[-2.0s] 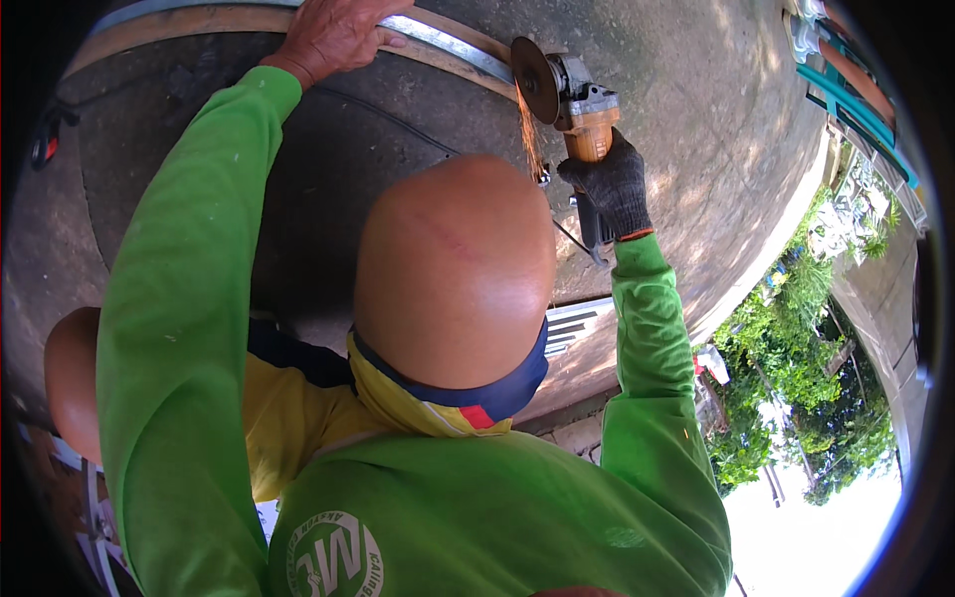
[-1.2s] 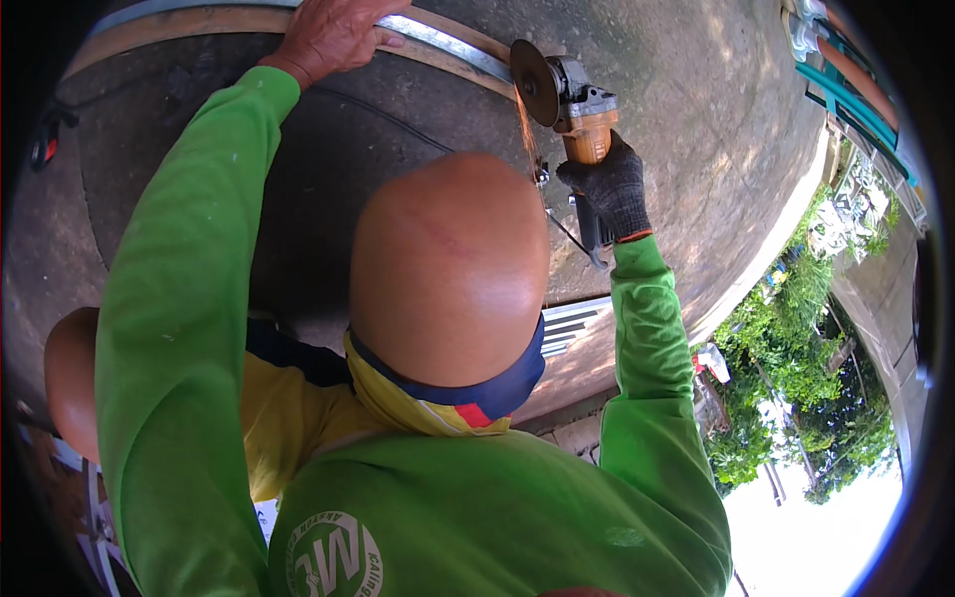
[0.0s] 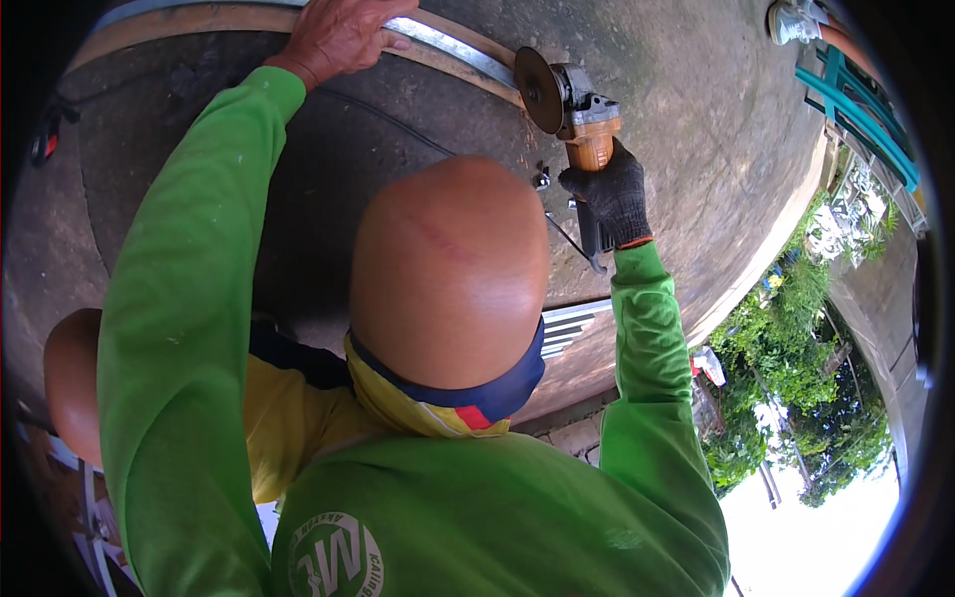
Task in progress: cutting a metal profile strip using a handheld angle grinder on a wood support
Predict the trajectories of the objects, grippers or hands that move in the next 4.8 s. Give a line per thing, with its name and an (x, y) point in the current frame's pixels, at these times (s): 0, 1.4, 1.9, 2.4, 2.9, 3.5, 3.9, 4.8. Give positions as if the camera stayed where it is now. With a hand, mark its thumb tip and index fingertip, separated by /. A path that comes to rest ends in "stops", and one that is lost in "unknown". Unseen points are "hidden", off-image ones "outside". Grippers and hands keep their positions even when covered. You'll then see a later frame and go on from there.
orange angle grinder: (586, 136) (585, 143) (584, 145) (586, 145) (583, 146) (583, 141) (586, 139) (711, 148)
right hand: (562, 170)/(584, 148) (558, 183)/(583, 156) (558, 181)/(584, 153) (555, 181)/(583, 153) (556, 184)/(583, 157) (555, 181)/(584, 153) (557, 175)/(581, 149) (678, 158)/(690, 147)

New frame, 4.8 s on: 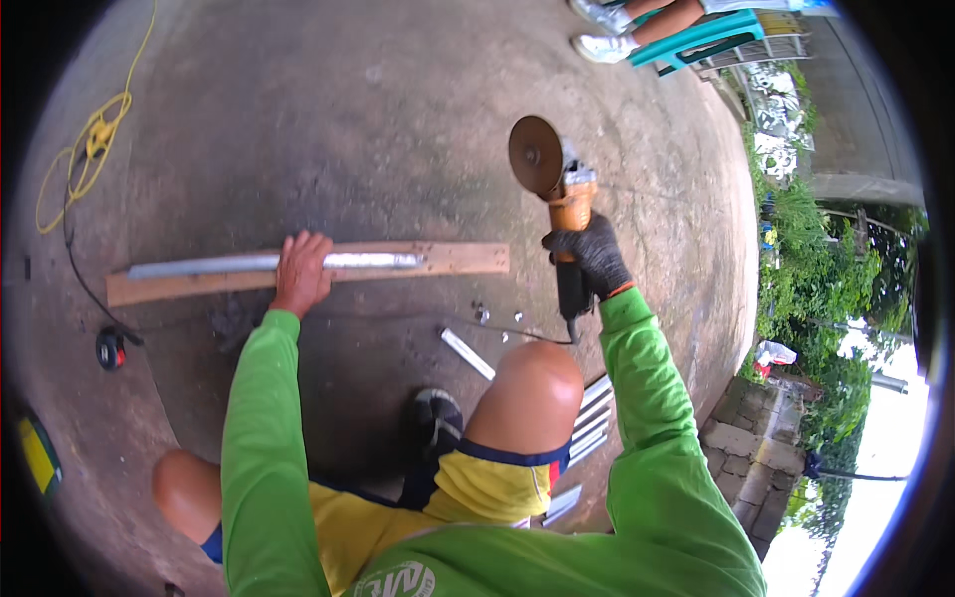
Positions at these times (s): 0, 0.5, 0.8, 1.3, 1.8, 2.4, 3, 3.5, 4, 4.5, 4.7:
orange angle grinder: (569, 212) (526, 192) (529, 175) (613, 196) (650, 291) (581, 303) (519, 311) (494, 312) stops
long silver metal profile strip: (272, 263) (267, 263) (266, 266) (267, 257) (273, 261) (268, 263) (284, 273) (293, 273) stops
left hand: (337, 269)/(330, 252) (333, 274)/(323, 254) (326, 281)/(315, 252) (339, 263)/(338, 237) (361, 268)/(359, 254) (364, 266)/(360, 252) (377, 272)/(384, 253) stops
right hand: (549, 240)/(558, 224) (499, 215)/(505, 205) (502, 194)/(503, 191) (583, 206)/(579, 204) (624, 304)/(621, 300) (556, 318)/(559, 313) (496, 331)/(504, 324) (469, 335)/(485, 324) (462, 332)/(482, 325) stops

